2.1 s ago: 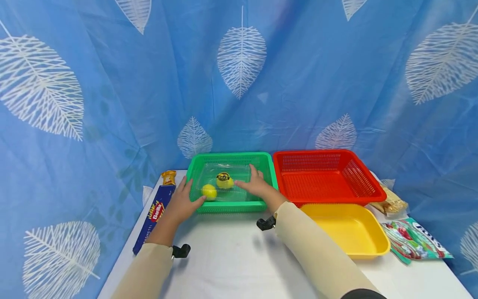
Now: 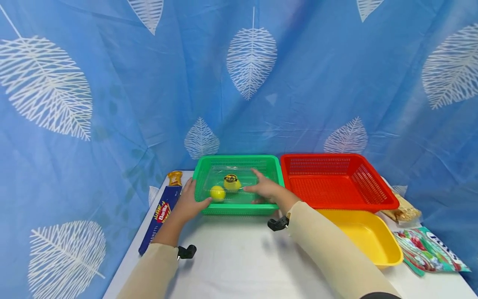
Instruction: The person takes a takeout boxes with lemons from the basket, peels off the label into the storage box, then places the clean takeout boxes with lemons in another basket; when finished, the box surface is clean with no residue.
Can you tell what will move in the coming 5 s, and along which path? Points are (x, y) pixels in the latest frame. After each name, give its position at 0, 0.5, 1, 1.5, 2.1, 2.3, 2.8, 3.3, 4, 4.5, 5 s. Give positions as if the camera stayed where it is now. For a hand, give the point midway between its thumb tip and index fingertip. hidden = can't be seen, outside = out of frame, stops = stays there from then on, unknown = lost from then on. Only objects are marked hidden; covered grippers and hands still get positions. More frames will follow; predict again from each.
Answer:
clear plastic takeout box with lemons: (232, 183) (233, 180) (238, 176) (244, 177) (248, 184) (247, 190) (248, 215) (261, 246) (262, 247) (259, 240) (258, 237)
round black and gold sticker label: (231, 178) (233, 174) (238, 171) (244, 171) (248, 177) (246, 183) (248, 209) (261, 238) (260, 241) (258, 234) (255, 230)
right hand: (249, 179) (252, 174) (259, 172) (267, 171) (273, 177) (274, 183) (278, 205) (291, 232) (288, 240) (286, 233) (287, 231)

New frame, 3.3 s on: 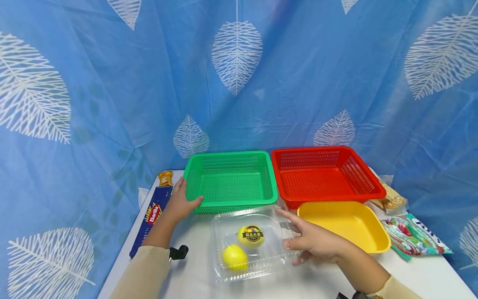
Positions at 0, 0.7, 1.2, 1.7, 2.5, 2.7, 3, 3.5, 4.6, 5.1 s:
clear plastic takeout box with lemons: (252, 243) (253, 243) (251, 237) stops
left hand: (194, 187) (194, 187) (188, 187) (217, 224) (224, 228) stops
right hand: (282, 227) (280, 235) (278, 228) (278, 226) (279, 228) (278, 225) (267, 224) (260, 229) stops

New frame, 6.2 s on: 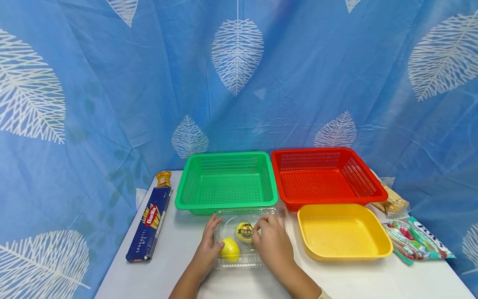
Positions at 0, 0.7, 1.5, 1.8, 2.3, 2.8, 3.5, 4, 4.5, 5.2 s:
round black and gold sticker label: (246, 231) (246, 230) (246, 230) (245, 230) (250, 227) (266, 218) (317, 215) (331, 225) (330, 231) (329, 232)
right hand: (259, 233) (258, 232) (257, 231) (258, 230) (261, 227) (279, 222) (326, 218) (340, 226) (338, 232) (338, 234)

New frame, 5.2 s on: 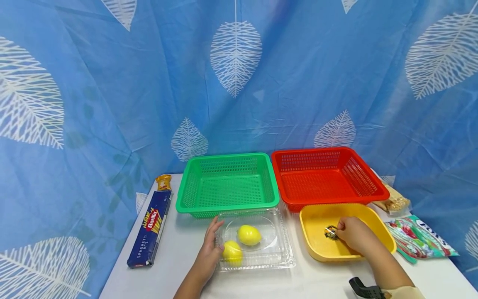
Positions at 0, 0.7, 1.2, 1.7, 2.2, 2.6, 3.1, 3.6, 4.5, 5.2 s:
clear plastic takeout box with lemons: (252, 239) (253, 240) (253, 240) (253, 240) (253, 240) (254, 241) (257, 246) (259, 254) (255, 218) (264, 192)
right hand: (341, 234) (340, 230) (368, 199) (369, 179) stops

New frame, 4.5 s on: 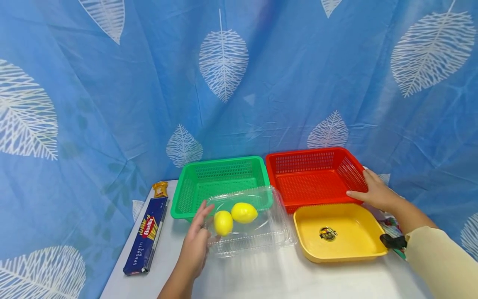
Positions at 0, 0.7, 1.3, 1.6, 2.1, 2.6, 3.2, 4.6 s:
clear plastic takeout box with lemons: (247, 221) (255, 194) (269, 177) (283, 172) (293, 172) (312, 177) (314, 180) (312, 182)
left hand: (212, 219) (225, 184) (246, 161) (262, 155) (283, 156) (301, 167) (298, 173) (247, 189)

